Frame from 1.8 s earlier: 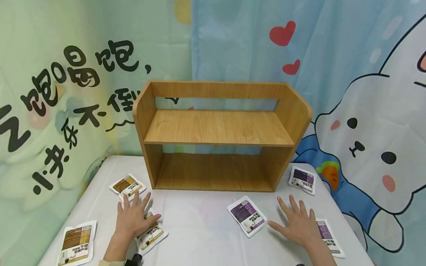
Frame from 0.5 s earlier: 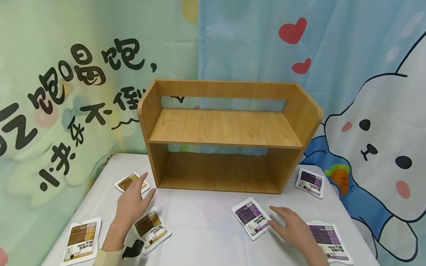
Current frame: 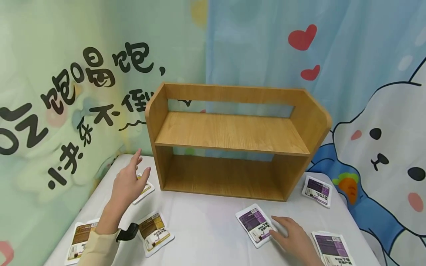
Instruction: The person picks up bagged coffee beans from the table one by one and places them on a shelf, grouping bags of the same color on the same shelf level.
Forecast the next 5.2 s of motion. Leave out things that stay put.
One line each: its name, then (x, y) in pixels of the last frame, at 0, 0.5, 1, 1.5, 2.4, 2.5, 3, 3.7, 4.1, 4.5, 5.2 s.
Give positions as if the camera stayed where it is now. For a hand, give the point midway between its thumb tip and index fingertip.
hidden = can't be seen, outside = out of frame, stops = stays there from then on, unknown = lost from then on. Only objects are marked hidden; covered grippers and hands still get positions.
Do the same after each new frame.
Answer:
purple and white coffee bag: (256, 225) (256, 225) (256, 226) (256, 226) (250, 222) (249, 217) (236, 192) (213, 155) (209, 131) (197, 117) (190, 121)
left hand: (164, 156) (161, 127) (169, 110) (173, 100) stops
right hand: (279, 217) (275, 217) (270, 217) (268, 218) (258, 214) (257, 210) (245, 185) (223, 151) (220, 126) (210, 114) (203, 118)

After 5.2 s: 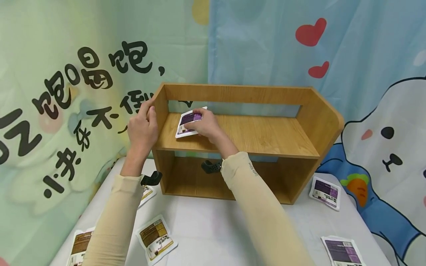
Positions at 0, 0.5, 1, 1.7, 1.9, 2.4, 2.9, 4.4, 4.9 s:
purple and white coffee bag: (191, 123) (190, 126) (190, 128) (191, 130) stops
right hand: (204, 119) (205, 122) (205, 125) (206, 126) (207, 125) (226, 130) (275, 170) unknown

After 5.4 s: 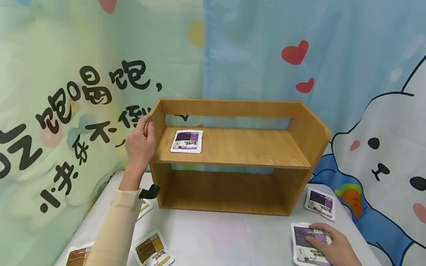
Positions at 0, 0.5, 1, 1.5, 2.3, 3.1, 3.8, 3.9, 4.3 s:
purple and white coffee bag: (311, 245) (287, 215) (265, 181) (247, 149) (235, 139) (230, 140) stops
right hand: (313, 225) (289, 194) (269, 164) (254, 139) (244, 132) (241, 134) stops

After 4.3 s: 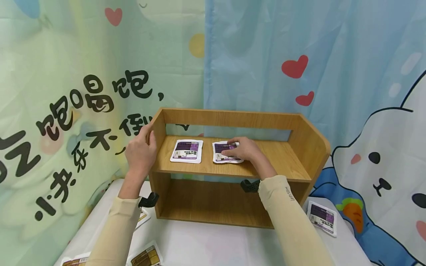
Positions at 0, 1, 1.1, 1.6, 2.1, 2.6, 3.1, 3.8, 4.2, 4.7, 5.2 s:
right hand: (239, 145) (253, 137) (260, 139) (300, 150) (327, 176) (331, 192) (333, 197) (327, 206) (327, 212) (326, 210) unknown

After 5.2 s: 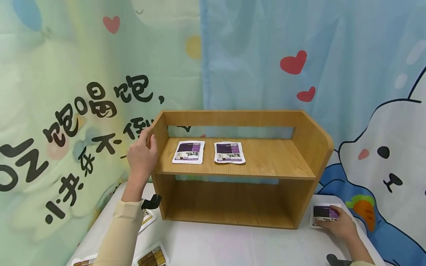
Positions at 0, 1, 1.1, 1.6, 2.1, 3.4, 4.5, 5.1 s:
purple and white coffee bag: (331, 215) (342, 222) (338, 220) (316, 192) (291, 163) (270, 146) (264, 149) (264, 150)

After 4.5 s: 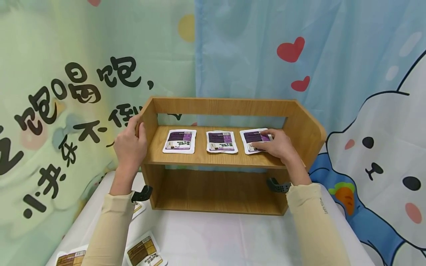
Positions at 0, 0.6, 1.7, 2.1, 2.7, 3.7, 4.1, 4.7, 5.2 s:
yellow-brown and white coffee bag: (144, 253) (144, 253) (144, 253) (144, 253) (144, 253) (144, 253) (144, 253) (150, 253) (156, 244)
left hand: (161, 120) (161, 119) (161, 119) (161, 119) (160, 119) (147, 184) (149, 217) (167, 233) (175, 227)
right hand: (268, 137) (268, 139) (311, 119) (321, 122) (319, 125) (320, 123) (320, 124) stops

